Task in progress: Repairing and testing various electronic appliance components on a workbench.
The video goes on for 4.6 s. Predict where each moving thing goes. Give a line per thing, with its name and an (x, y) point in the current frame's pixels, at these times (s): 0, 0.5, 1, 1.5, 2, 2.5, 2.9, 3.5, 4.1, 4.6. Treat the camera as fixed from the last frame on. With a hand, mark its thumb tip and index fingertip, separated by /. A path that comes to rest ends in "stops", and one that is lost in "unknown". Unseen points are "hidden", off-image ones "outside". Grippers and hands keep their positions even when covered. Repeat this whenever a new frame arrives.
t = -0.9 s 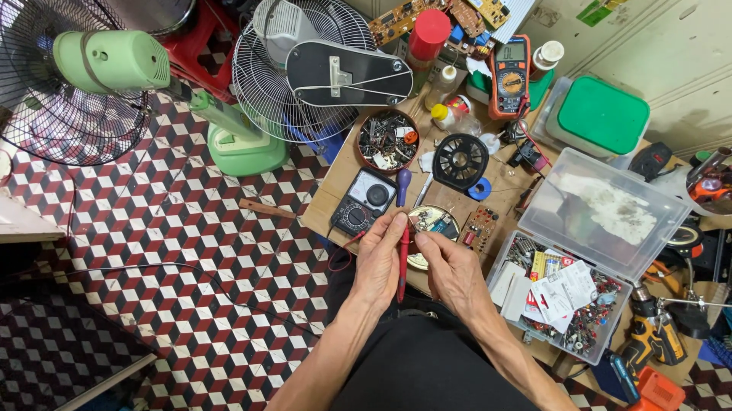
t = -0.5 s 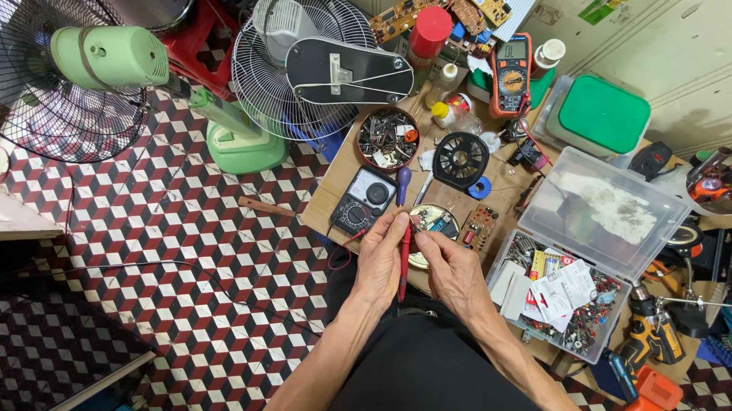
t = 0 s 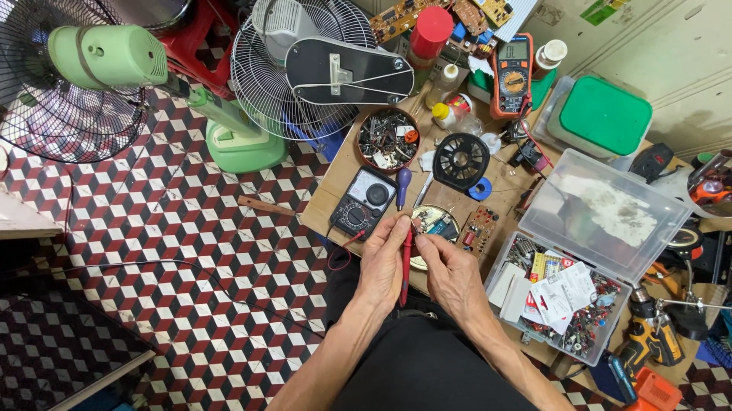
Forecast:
red multimeter probe: (406, 267) (401, 274) (359, 274) (293, 284) (286, 286) (293, 287) (305, 289) (305, 288) (307, 292) (301, 287)
small electronic component: (413, 225) (408, 232) (372, 235) (307, 246) (301, 249) (310, 249) (324, 251) (334, 250) (327, 252) (319, 244)
left hand: (400, 224)/(407, 217) (395, 231)/(402, 225) (360, 232)/(369, 229) (298, 243)/(308, 241) (294, 246)/(304, 244) (302, 246)/(312, 246) (317, 247)/(326, 245) (322, 243)/(332, 240) (313, 246)/(325, 245) (310, 244)/(320, 241)
right hand: (422, 241)/(411, 243) (413, 247)/(402, 251) (371, 249)/(364, 255) (300, 258)/(298, 265) (290, 263)/(289, 268) (300, 266)/(301, 271) (315, 268)/(314, 270) (310, 274)/(320, 265) stops

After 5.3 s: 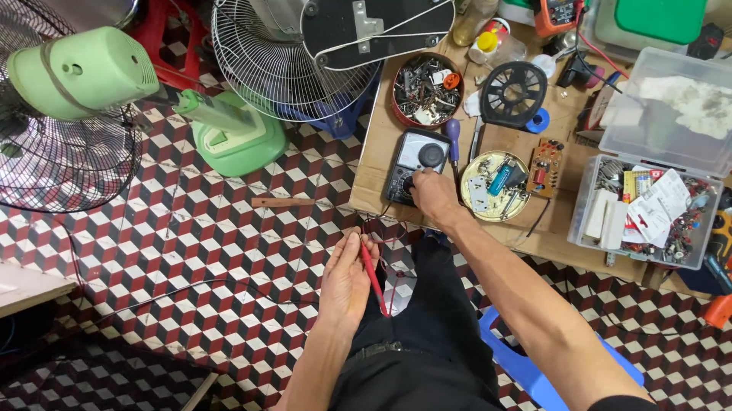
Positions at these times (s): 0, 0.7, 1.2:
small electronic component: (359, 231) (353, 236) (376, 223)
left hand: (352, 239)/(358, 233) (349, 243)/(356, 238) (362, 227)/(367, 221)
right hand: (411, 192)/(420, 186) (405, 183)/(417, 179) (395, 239)/(384, 228)

